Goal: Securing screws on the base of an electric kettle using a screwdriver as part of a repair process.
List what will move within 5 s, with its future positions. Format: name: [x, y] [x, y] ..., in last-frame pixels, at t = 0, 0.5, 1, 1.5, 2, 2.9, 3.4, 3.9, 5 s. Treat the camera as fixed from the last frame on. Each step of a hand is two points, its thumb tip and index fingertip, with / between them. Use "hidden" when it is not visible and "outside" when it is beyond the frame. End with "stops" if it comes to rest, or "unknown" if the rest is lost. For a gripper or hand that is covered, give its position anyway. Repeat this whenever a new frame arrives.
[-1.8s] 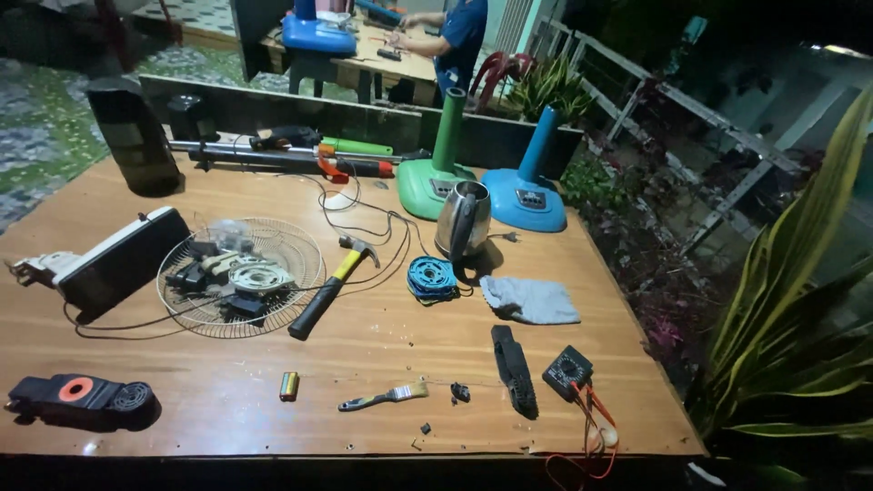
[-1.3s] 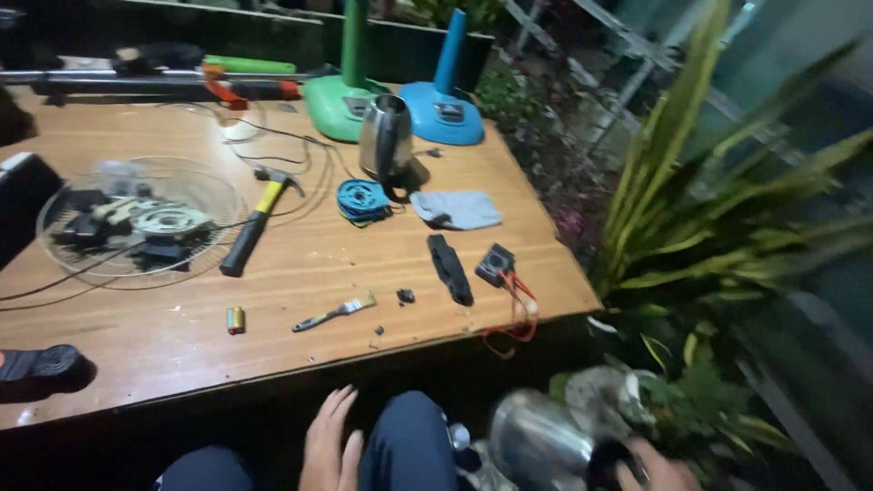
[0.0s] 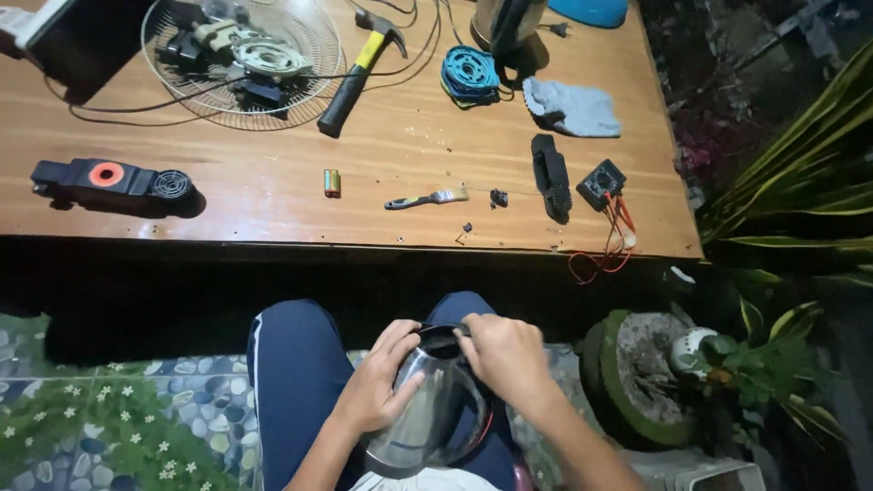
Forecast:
steel electric kettle with exposed red wires: [426, 406] [433, 386] [439, 390] [444, 377] [446, 369] stops
curved black handle cover: [443, 334] [515, 297] [577, 273] [549, 200] [538, 185] [544, 178] stops
small black plastic switch part: [498, 198] [498, 198] [498, 198] [498, 198] [498, 198] [503, 187] [529, 204] [510, 203] [511, 201]
left hand: [419, 378]/[420, 341] [427, 356]/[419, 304] [439, 365]/[451, 342] [445, 334]/[442, 338] [443, 331]/[440, 333] [439, 327]/[438, 332] stops
right hand: [463, 335]/[475, 333] [559, 333]/[569, 324] [605, 316]/[613, 319] [566, 236]/[574, 244] [541, 222]/[550, 220] [503, 192]/[502, 179] [531, 203]/[538, 195] [508, 207]/[508, 194] [493, 215]/[489, 208]

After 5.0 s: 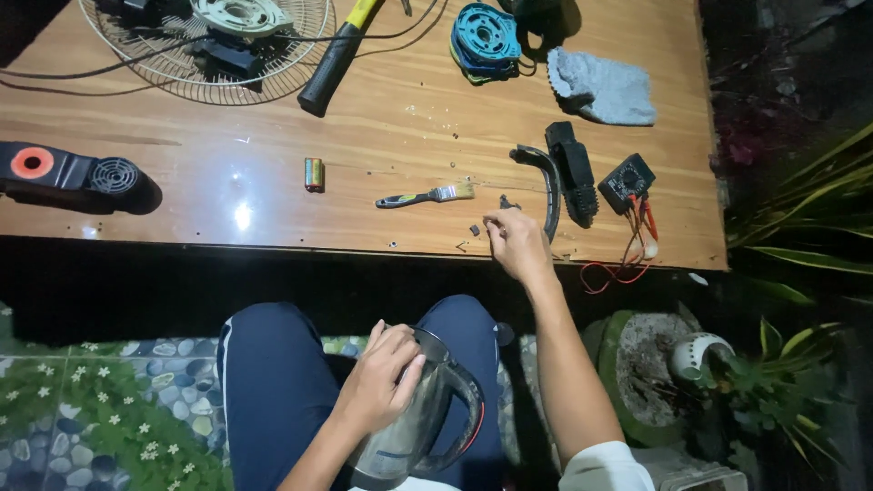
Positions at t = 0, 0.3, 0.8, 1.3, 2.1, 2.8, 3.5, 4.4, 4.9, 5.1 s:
steel electric kettle with exposed red wires: [420, 413] [420, 414] [417, 417] [410, 417] [395, 404] [392, 394] stops
small screwdriver with metal cap: hidden hidden [514, 390] [487, 445] [438, 389] [459, 401] [451, 425] stops
left hand: [419, 361]/[419, 362] [420, 364]/[420, 363] [412, 360]/[411, 368] [400, 346]/[407, 345] [374, 331]/[388, 319] [377, 329]/[382, 323] [373, 328]/[380, 323] [390, 346]/[379, 317] [407, 359]/[380, 318] [405, 359]/[380, 319]
right hand: [494, 226]/[489, 216] [503, 238]/[501, 221] [483, 389]/[472, 374] [452, 439]/[455, 405] [397, 393]/[395, 362] [414, 405]/[415, 377] [410, 426]/[408, 418] [414, 425]/[411, 411] stops

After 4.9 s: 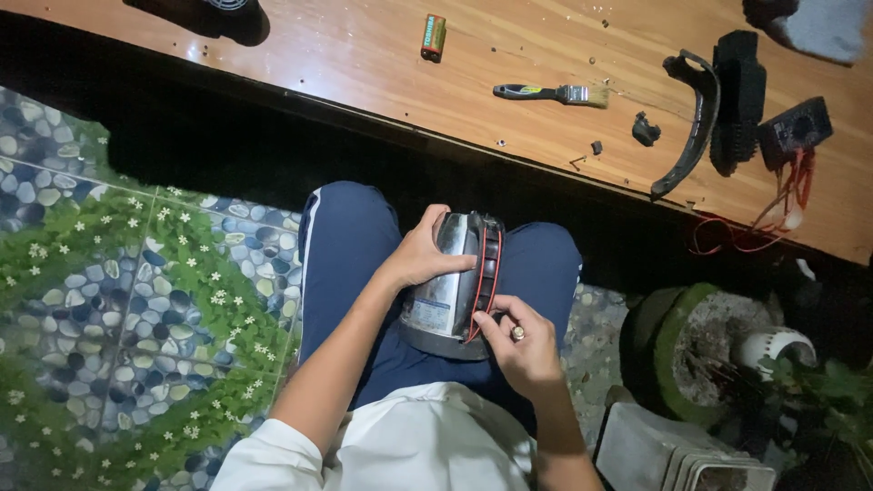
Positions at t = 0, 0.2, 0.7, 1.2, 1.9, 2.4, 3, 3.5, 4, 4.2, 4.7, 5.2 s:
curved black handle cover: [705, 116] [705, 116] [705, 116] [705, 116] [705, 116] [692, 107] [690, 75] stops
small screwdriver with metal cap: [516, 331] [513, 333] [516, 331] [514, 332] hidden hidden hidden hidden hidden hidden [484, 381] [475, 372]
left hand: [476, 264]/[454, 219] [475, 264]/[454, 220] [474, 265]/[453, 221] [474, 268]/[454, 223] [458, 277]/[445, 225] [459, 272]/[445, 222] [456, 273]/[443, 221] [462, 274]/[447, 228] [471, 272]/[450, 226] [468, 274]/[449, 227] [458, 273]/[444, 225] [458, 273]/[444, 223]
right hand: [477, 319]/[481, 311] [474, 320]/[478, 313] [476, 320]/[481, 312] [475, 320]/[479, 314] [569, 277]/[572, 264] [669, 168]/[666, 185] [608, 110]/[613, 105] [606, 109]/[601, 101] [614, 113]/[612, 106] [580, 195]/[575, 186] [456, 357]/[462, 345] [455, 351]/[456, 337]

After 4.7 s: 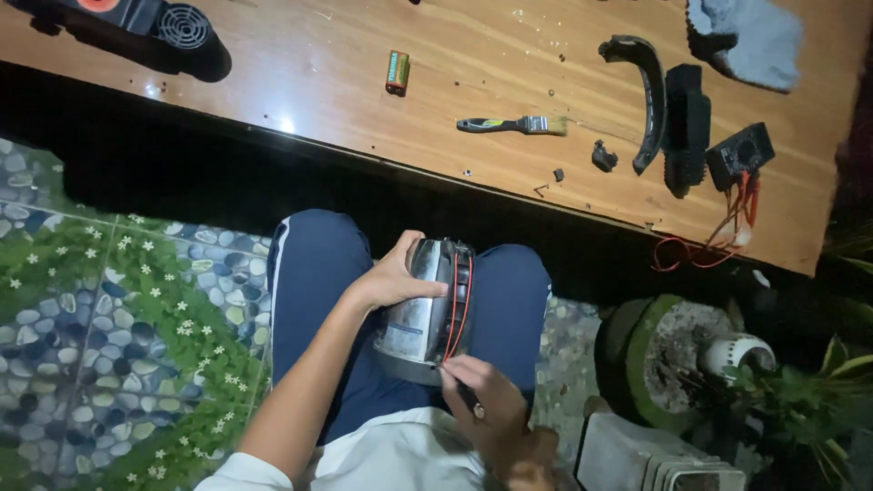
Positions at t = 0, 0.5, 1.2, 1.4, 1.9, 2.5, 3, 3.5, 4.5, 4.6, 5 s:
small screwdriver with metal cap: [471, 401] [462, 392] [462, 385] [465, 385] [510, 383] [500, 360] [485, 357] [480, 346] [482, 359] [485, 362] [466, 367]
right hand: [442, 378]/[447, 366] [441, 371]/[442, 357] [437, 371]/[441, 357] [442, 370]/[439, 358] [484, 377]/[484, 355] [512, 359]/[500, 354] [489, 357]/[482, 349] [483, 343]/[480, 338] [485, 355]/[482, 353] [489, 356]/[490, 352] [458, 370]/[456, 357]

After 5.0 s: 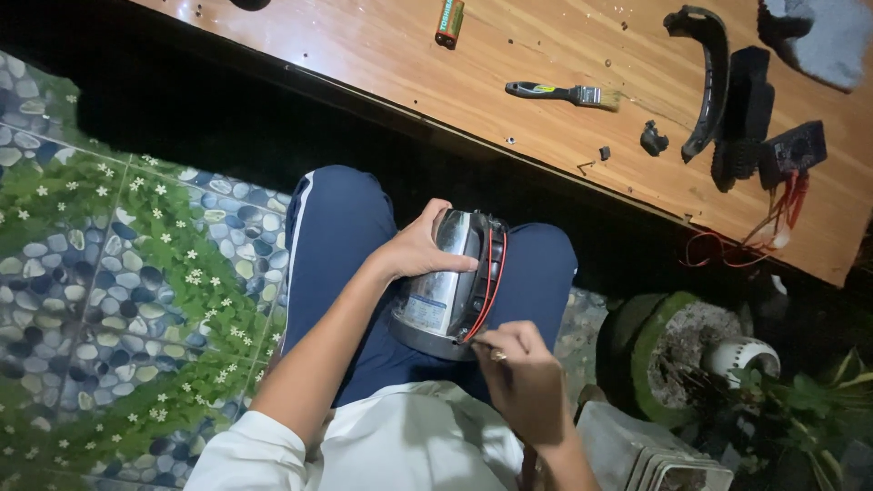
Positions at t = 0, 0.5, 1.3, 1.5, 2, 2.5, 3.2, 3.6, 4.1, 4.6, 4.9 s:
small screwdriver with metal cap: [490, 351] [468, 345] [482, 357] [477, 376] [487, 356] [480, 351] [477, 354] [482, 357] [479, 359] [484, 357] [485, 354]
right hand: [481, 353]/[480, 339] [469, 344]/[470, 333] [475, 346]/[473, 351] [472, 371]/[473, 373] [469, 344]/[475, 327] [471, 345]/[472, 327] [474, 343]/[471, 323] [470, 339]/[472, 325] stops

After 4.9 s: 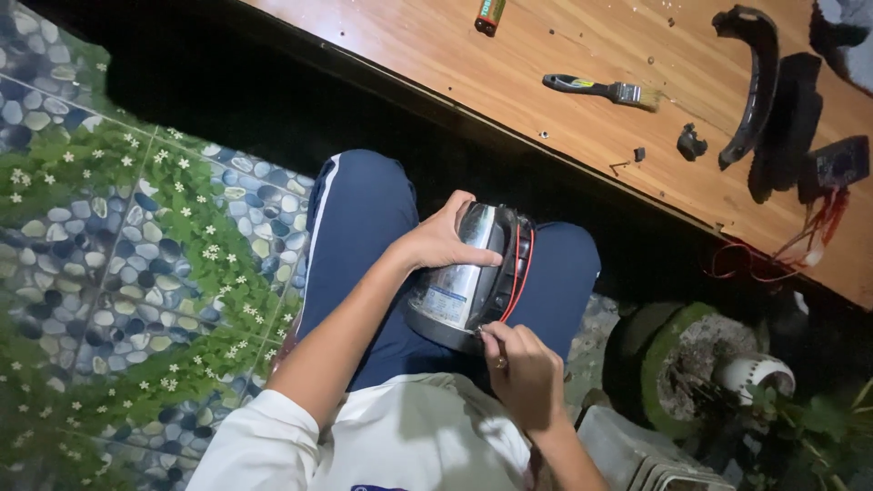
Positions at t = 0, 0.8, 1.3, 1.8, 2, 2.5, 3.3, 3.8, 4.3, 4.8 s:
small screwdriver with metal cap: [499, 356] [506, 355] [504, 351] [495, 357] [496, 354] [493, 350] [494, 346] [561, 379] [515, 360] [512, 349]
right hand: [490, 338]/[488, 332] [484, 341]/[484, 331] [483, 338]/[487, 329] [485, 334]/[488, 327] [481, 332]/[488, 332] [484, 333]/[484, 330] [480, 340]/[486, 322] [554, 380]/[545, 362] [512, 366]/[504, 352] [497, 348]/[497, 337]

